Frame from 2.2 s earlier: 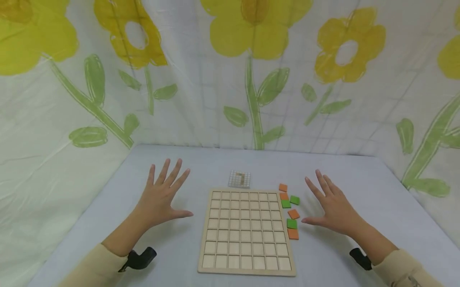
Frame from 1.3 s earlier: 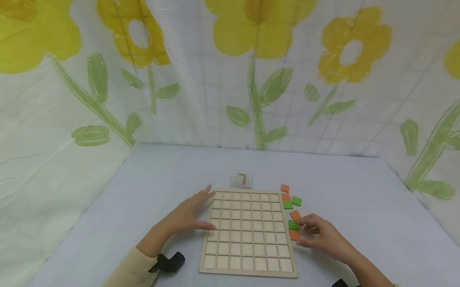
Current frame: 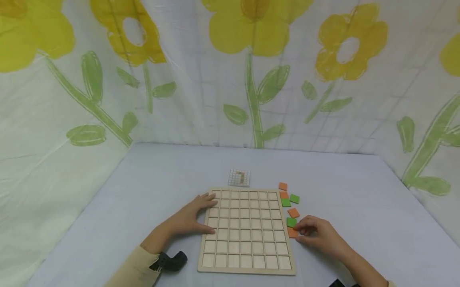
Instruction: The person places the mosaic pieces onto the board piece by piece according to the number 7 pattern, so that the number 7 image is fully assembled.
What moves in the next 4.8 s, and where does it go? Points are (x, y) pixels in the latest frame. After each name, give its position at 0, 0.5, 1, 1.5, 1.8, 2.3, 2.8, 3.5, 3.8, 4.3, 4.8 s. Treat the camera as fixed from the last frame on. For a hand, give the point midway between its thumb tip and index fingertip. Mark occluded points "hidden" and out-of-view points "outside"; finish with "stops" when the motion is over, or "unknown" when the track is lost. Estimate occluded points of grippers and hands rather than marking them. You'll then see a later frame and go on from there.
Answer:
orange square mosaic tile: (293, 233) (293, 233) (295, 231) (283, 212) (268, 205) (247, 195) (236, 194) (234, 201) stops
right hand: (291, 234) (291, 235) (294, 231) (281, 213) (267, 206) (246, 197) (234, 196) (231, 202) stops

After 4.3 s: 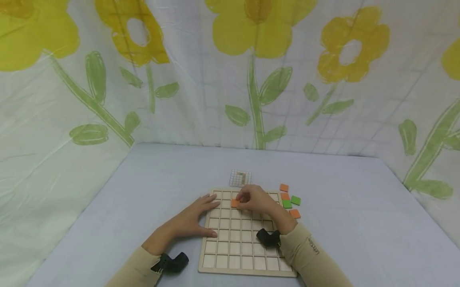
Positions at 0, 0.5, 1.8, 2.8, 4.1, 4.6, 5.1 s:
right hand: (233, 204) (233, 204) (232, 204) (266, 198) (291, 222) (292, 226) (292, 226)

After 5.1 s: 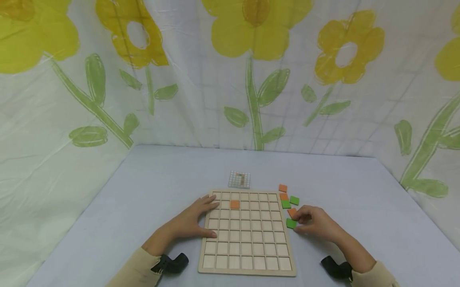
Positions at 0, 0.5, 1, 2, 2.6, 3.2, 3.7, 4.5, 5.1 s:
green square mosaic tile: (291, 224) (291, 220) (284, 216) (256, 202) (246, 200) (245, 204) stops
right hand: (291, 226) (290, 222) (284, 217) (255, 203) (244, 201) (243, 205) (243, 206) (243, 205) (254, 198)

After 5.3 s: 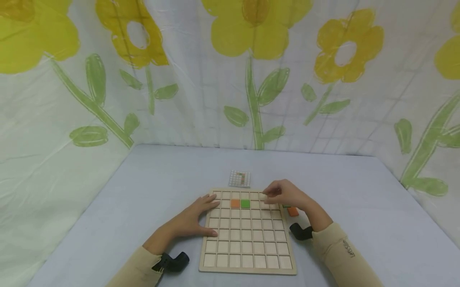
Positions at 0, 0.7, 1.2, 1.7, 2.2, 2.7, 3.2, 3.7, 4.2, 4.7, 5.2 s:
orange square mosaic tile: (293, 211) (293, 211) (293, 211) (293, 212) (293, 212) (284, 206) (268, 202) (259, 198) (255, 200) stops
right hand: (261, 198) (278, 205) (288, 210) (290, 212) (291, 212) (283, 206) (266, 203) (256, 199) (253, 202) stops

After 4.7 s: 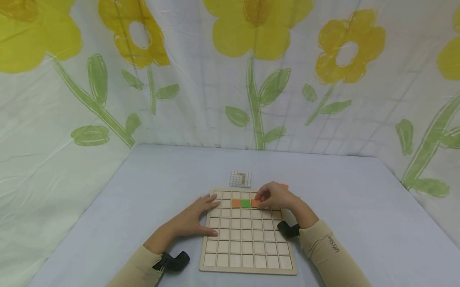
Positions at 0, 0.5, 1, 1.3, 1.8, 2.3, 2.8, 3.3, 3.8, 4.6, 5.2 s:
green square mosaic tile: (287, 205) (287, 205) (287, 205) (287, 205) (287, 205) (287, 204) (287, 203) (287, 206) (288, 207) (286, 204) (274, 207)
right hand: (254, 205) (254, 205) (253, 205) (253, 205) (261, 200) (276, 201) (284, 204) (286, 206) (287, 208) (284, 206) (273, 208)

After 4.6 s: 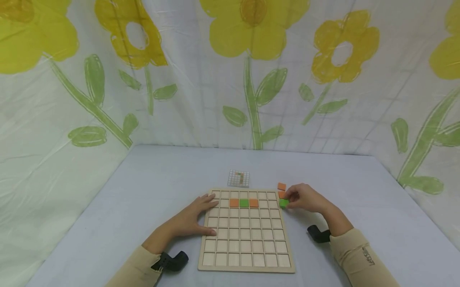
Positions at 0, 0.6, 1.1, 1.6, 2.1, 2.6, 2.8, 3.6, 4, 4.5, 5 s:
green square mosaic tile: (284, 203) (272, 206) (266, 209) (258, 211) stops
right hand: (282, 204) (271, 207) (264, 210) (257, 213) (252, 213) (252, 213) (252, 213) (251, 211) (262, 196) (274, 190) (280, 192)

